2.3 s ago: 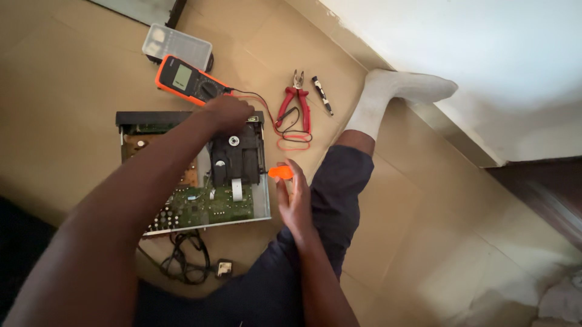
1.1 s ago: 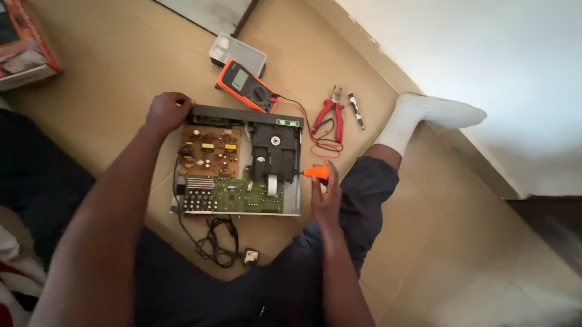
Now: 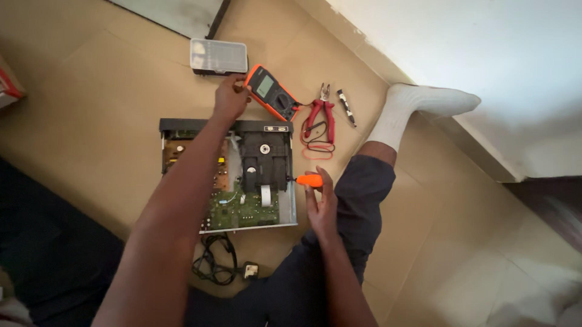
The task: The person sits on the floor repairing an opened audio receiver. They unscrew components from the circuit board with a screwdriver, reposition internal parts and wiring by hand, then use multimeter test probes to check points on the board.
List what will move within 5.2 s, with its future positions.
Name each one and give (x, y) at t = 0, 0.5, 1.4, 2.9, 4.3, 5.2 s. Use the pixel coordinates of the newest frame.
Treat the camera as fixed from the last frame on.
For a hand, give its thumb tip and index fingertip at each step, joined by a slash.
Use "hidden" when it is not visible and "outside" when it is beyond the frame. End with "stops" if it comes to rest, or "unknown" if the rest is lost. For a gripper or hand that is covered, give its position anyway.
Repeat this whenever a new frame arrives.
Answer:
orange-handled screwdriver: (308, 181) (312, 180) (314, 178) (313, 177) (314, 181) (322, 182)
opened audio receiver: (229, 175) (229, 175) (235, 166) stops
left hand: (256, 80)/(252, 68) (253, 100)/(249, 75) (183, 182)/(165, 163) (168, 161)/(167, 153) (180, 173)/(180, 175) (179, 181)/(181, 178)
right hand: (307, 186)/(319, 167) (311, 185)/(322, 167) (309, 179)/(317, 170) (309, 179)/(315, 169) (310, 182)/(316, 172) (319, 184)/(326, 174)

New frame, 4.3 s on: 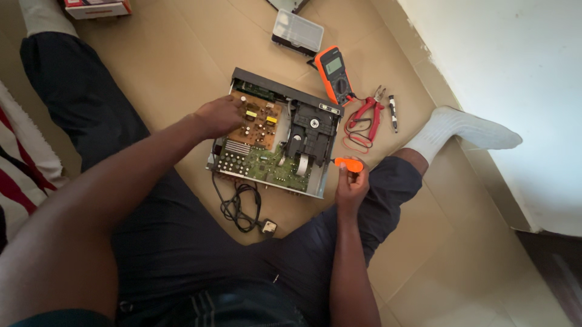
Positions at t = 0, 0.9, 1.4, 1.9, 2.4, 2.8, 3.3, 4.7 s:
orange-handled screwdriver: (347, 164) (355, 167) (357, 164) (357, 163) (359, 162) (360, 161) (361, 159) (335, 160)
left hand: (231, 124)/(229, 126) (228, 131)/(230, 129) (251, 116)/(259, 101) (258, 113)/(255, 107) (249, 111)/(254, 103) (253, 106)/(258, 103) (255, 105)/(263, 98) (260, 109)/(266, 101)
right hand: (344, 165)/(352, 157) (352, 168)/(361, 161) (353, 166)/(363, 159) (353, 166)/(363, 158) (356, 164)/(366, 157) (358, 162)/(367, 156) (356, 159)/(367, 157) (340, 162)/(343, 150)

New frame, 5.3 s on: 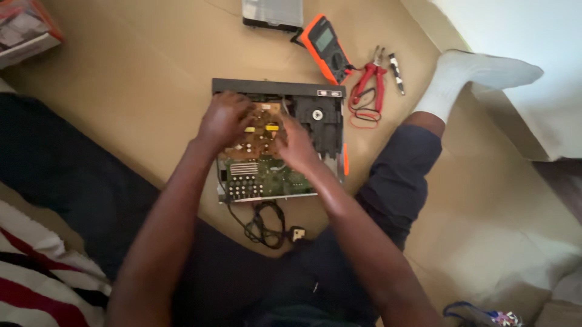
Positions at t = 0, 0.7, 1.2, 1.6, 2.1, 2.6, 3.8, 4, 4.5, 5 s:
left hand: (256, 115)/(255, 105) (255, 122)/(254, 114) (255, 120)/(255, 114) (257, 121)/(257, 113) (254, 123)/(255, 114) (253, 122)/(255, 112) (253, 125)/(254, 119) stops
right hand: (276, 134)/(279, 108) (280, 133)/(278, 113) (277, 132)/(276, 113) (281, 132)/(281, 114) (283, 135)/(281, 115) (281, 135)/(281, 114) (289, 159)/(269, 125) (287, 159)/(270, 127) (280, 160)/(265, 127) (276, 159)/(262, 127)

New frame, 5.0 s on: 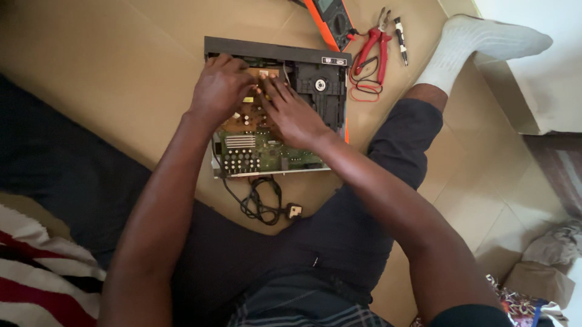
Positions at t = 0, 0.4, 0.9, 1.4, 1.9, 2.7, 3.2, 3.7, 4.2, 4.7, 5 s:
left hand: (253, 86)/(252, 81) (251, 87)/(252, 81) (249, 87)/(249, 83) (247, 88)/(249, 81) (246, 88)/(248, 83) (243, 91)/(249, 86) stops
right hand: (276, 125)/(260, 89) (278, 124)/(262, 83) (274, 133)/(259, 88) (273, 131)/(259, 83) (277, 126)/(255, 89) (279, 134)/(256, 92) (271, 130)/(253, 86) (265, 133)/(249, 93) (272, 135)/(256, 97) (284, 112)/(289, 82) (286, 137)/(283, 120)

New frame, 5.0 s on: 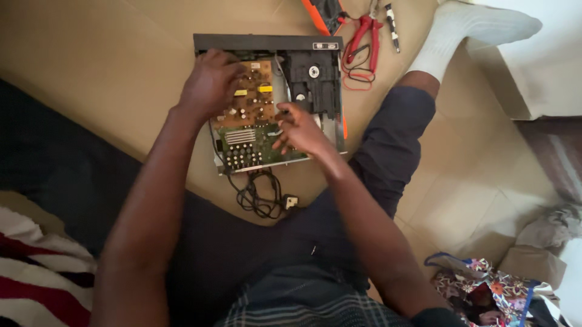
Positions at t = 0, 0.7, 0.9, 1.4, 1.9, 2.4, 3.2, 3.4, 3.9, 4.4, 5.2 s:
left hand: (240, 79)/(245, 69) (239, 81)/(245, 73) (238, 81)/(246, 75) (237, 80)/(244, 73) (238, 79)/(246, 72) (240, 83)/(248, 73) (231, 73)/(235, 49) (209, 46)/(213, 35) (202, 64)/(194, 51) (205, 73)/(199, 57) (211, 90)/(208, 69)
right hand: (282, 124)/(279, 107) (279, 130)/(276, 103) (281, 126)/(281, 100) (279, 121)/(279, 99) (273, 107)/(276, 84) (279, 99)/(283, 72) (276, 71)/(268, 49) (256, 87)/(255, 61) (225, 104)/(216, 75) (225, 105)/(222, 84) (223, 114)/(217, 89)

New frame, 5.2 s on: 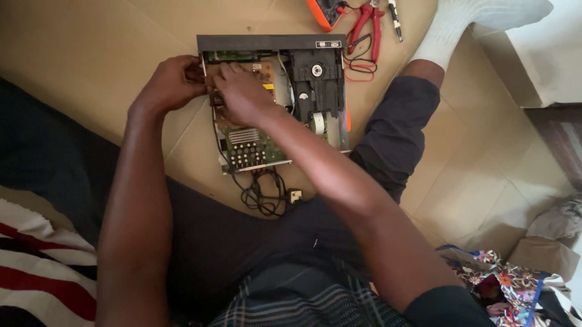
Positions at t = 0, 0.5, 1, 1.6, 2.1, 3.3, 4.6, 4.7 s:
left hand: (214, 86)/(210, 65) (207, 90)/(199, 62) (211, 107)/(219, 101) (209, 104)/(215, 93) (212, 110)/(216, 96) (213, 105)/(217, 96) stops
right hand: (227, 110)/(219, 85) (278, 116)/(281, 98) (299, 131)/(296, 122) (279, 120)/(279, 104) (279, 122)/(270, 106) (278, 118)/(278, 101) (279, 115)/(278, 105) (280, 118)/(278, 108)

